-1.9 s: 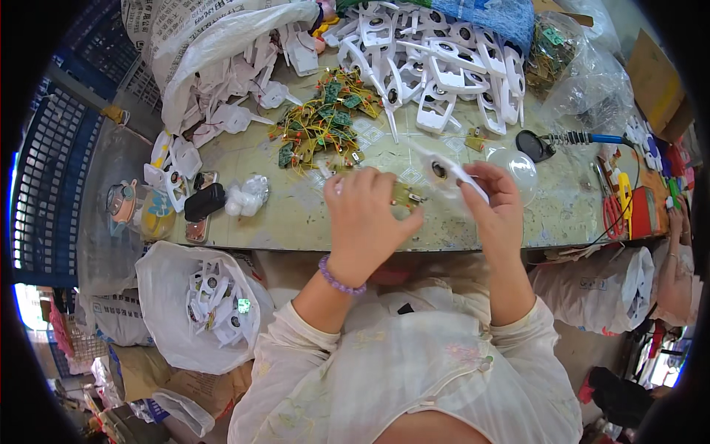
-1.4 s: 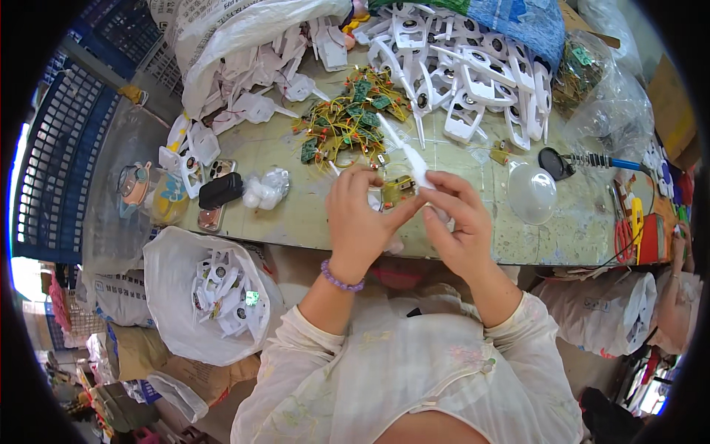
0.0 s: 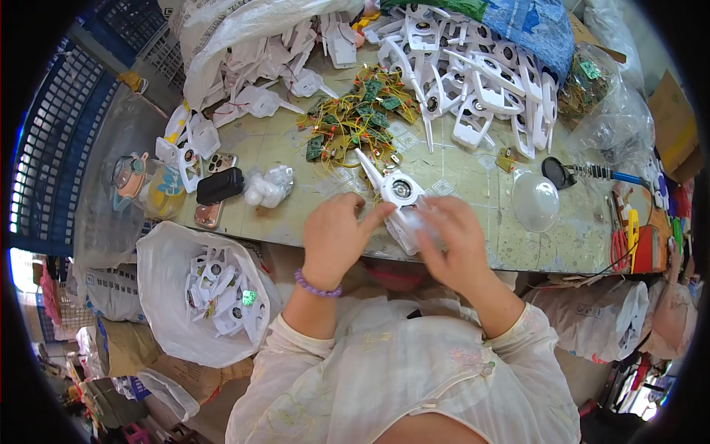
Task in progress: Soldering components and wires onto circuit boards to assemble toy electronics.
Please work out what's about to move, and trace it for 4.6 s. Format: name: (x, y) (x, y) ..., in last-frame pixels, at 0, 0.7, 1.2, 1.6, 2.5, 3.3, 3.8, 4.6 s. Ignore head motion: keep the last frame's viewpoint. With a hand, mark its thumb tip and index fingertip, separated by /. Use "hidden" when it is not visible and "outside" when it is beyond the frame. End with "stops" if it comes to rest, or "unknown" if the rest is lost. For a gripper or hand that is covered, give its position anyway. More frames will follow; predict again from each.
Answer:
white plastic toy shell with round speaker: (402, 193) (289, 240) hidden hidden hidden hidden hidden hidden
white plastic toy shell with attached circuit board: (396, 225) (268, 245) hidden hidden hidden hidden hidden hidden
white plastic toy shell with red and black wires: (262, 101) (262, 101) (262, 101) (262, 103) (439, 210) (428, 224) stops
green circuit board with yellow wires: hidden hidden hidden hidden hidden hidden (483, 165) (481, 200)
left hand: (384, 207)/(358, 208) (295, 268)/(263, 228) (230, 270)/(220, 262) (253, 119)/(254, 117) (441, 165)/(417, 173) (341, 70)/(329, 61) (475, 190)/(476, 148) (451, 225)/(458, 213)
right hand: (419, 233)/(421, 207) (394, 272)/(392, 234) (403, 274)/(400, 255) (425, 250)/(425, 237) (437, 228)/(452, 185) (442, 233)/(444, 217) (488, 196)/(498, 173) (478, 209)/(493, 174)

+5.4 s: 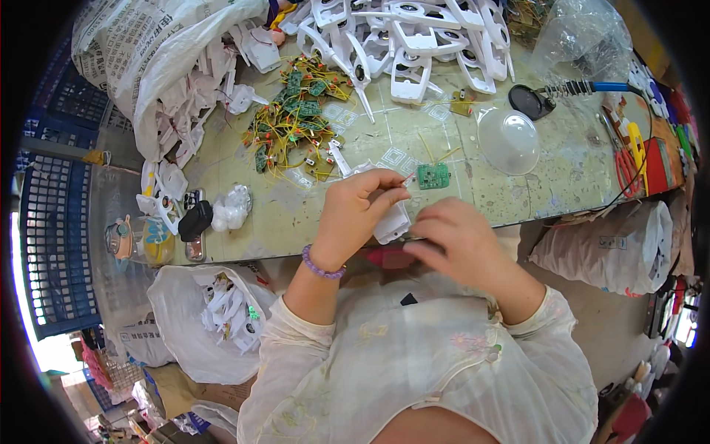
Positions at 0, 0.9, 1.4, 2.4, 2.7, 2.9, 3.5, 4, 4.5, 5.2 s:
white plastic toy shell with red and black wires: (386, 219) (360, 177) stops
blue and black soldering iron: (580, 87) (580, 87) (580, 87) (583, 88) (636, 102) (634, 172) (496, 216) stops
left hand: (402, 196)/(402, 185) (423, 193)/(420, 180) (424, 197)/(424, 188) (404, 215)/(397, 211) (398, 218)/(393, 212) (404, 209)/(401, 203) (405, 197)/(407, 193) stops
right hand: (416, 240)/(425, 228) (438, 194)/(443, 191) (443, 196)/(446, 186) (599, 96)/(599, 95) (639, 113)/(640, 104) (657, 193)/(651, 179) (508, 247)/(517, 232) (501, 257)/(509, 240) stops

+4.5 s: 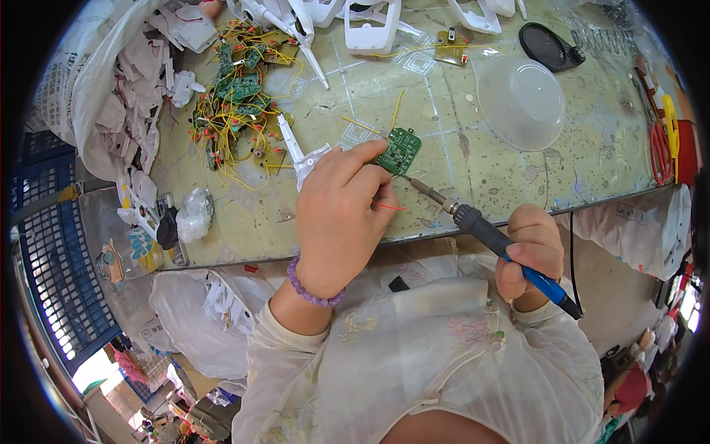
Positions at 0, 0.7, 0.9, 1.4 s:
blue and black soldering iron: (486, 232) (491, 231) (496, 227) (502, 221)
left hand: (379, 184)/(379, 180) (380, 184)/(380, 181) (380, 184)/(379, 181) (369, 204)/(367, 187)
right hand: (497, 267)/(511, 249) (501, 270)/(516, 248) (516, 274)/(527, 245) (515, 260)/(534, 240)

